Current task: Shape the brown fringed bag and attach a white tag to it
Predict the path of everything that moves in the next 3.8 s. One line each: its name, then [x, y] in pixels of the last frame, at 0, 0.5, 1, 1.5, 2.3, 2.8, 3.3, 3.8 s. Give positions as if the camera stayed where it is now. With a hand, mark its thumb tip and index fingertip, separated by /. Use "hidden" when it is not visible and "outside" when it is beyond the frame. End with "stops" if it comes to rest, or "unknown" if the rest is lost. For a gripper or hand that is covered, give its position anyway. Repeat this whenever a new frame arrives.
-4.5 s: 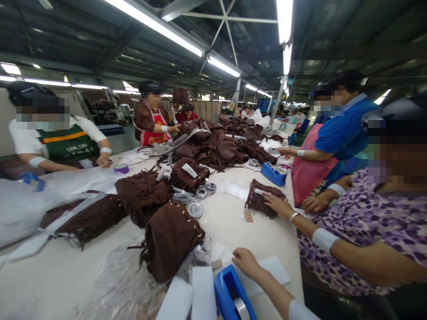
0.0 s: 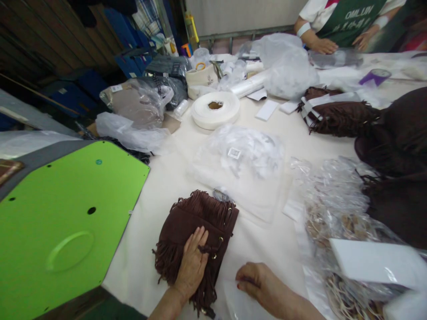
white paper tag: [240, 302] [243, 283] [234, 286] [237, 285] [239, 280] [232, 274] [236, 276] [237, 274]
left hand: [201, 250]/[207, 234] [212, 254]/[221, 277] [223, 268]/[223, 273] [227, 264]/[230, 274] [228, 254]/[229, 255] [231, 258]/[226, 260] [227, 250]/[227, 255] [225, 270]/[229, 268]
right hand: [242, 287]/[236, 292] [228, 262]/[226, 249] [229, 256]/[221, 245] [226, 257]/[219, 266] [235, 250]/[242, 254] [233, 263]/[220, 265] [230, 252]/[236, 257] [224, 256]/[234, 261]

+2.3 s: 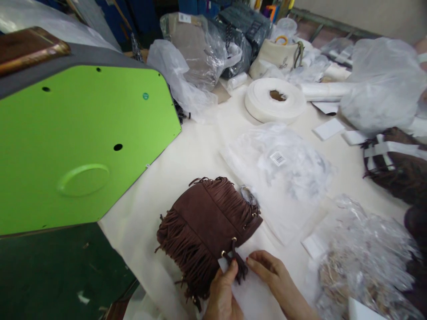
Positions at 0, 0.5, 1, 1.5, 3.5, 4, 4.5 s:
white paper tag: [244, 289] [239, 281] [242, 284] [244, 282] hidden hidden [238, 275]
left hand: [240, 258]/[237, 257] [241, 263]/[235, 262] [243, 256]/[237, 257] [233, 273]/[234, 271] unknown
right hand: [250, 258]/[252, 264] [245, 271]/[230, 267] [240, 256]/[243, 262] [235, 258]/[240, 266] outside outside outside

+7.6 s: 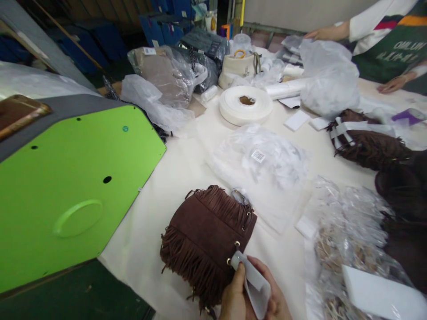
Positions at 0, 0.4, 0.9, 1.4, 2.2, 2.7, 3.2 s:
brown fringed bag: [207, 240] [207, 240] [207, 239] [208, 235] [207, 229] [217, 239] [220, 232]
white paper tag: [252, 283] [251, 288] [253, 286] [238, 272] [215, 242] [229, 228] [229, 216]
left hand: [243, 260]/[256, 277] [243, 271]/[255, 299] [229, 280]/[235, 262] [218, 275]/[220, 282] [205, 243]/[222, 229] [230, 245]/[228, 226] [222, 247]/[238, 236]
right hand: [259, 296]/[246, 263] [243, 288]/[239, 269] [236, 286]/[241, 271] [232, 278]/[238, 253] [223, 251]/[228, 243] [230, 218]/[234, 214] [228, 232]/[230, 214]

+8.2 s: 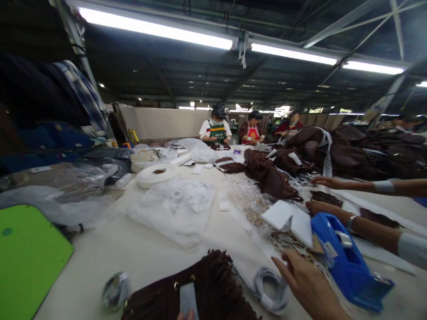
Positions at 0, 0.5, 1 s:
brown fringed bag: hidden [191, 307] [182, 301]
large coiled strap in white wrapping: [270, 289] [260, 281] [251, 275]

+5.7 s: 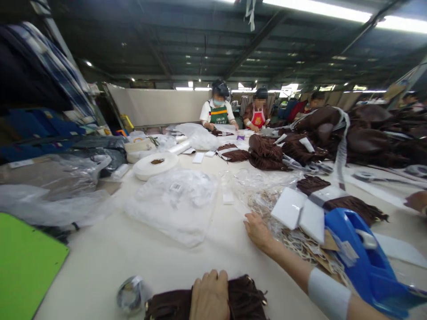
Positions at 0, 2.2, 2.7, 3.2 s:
long translucent white paper strip: [280, 260] [279, 255] [264, 251] [251, 276]
right hand: [245, 223]/[240, 222] [247, 220]/[249, 216] [257, 226]/[254, 228] unknown

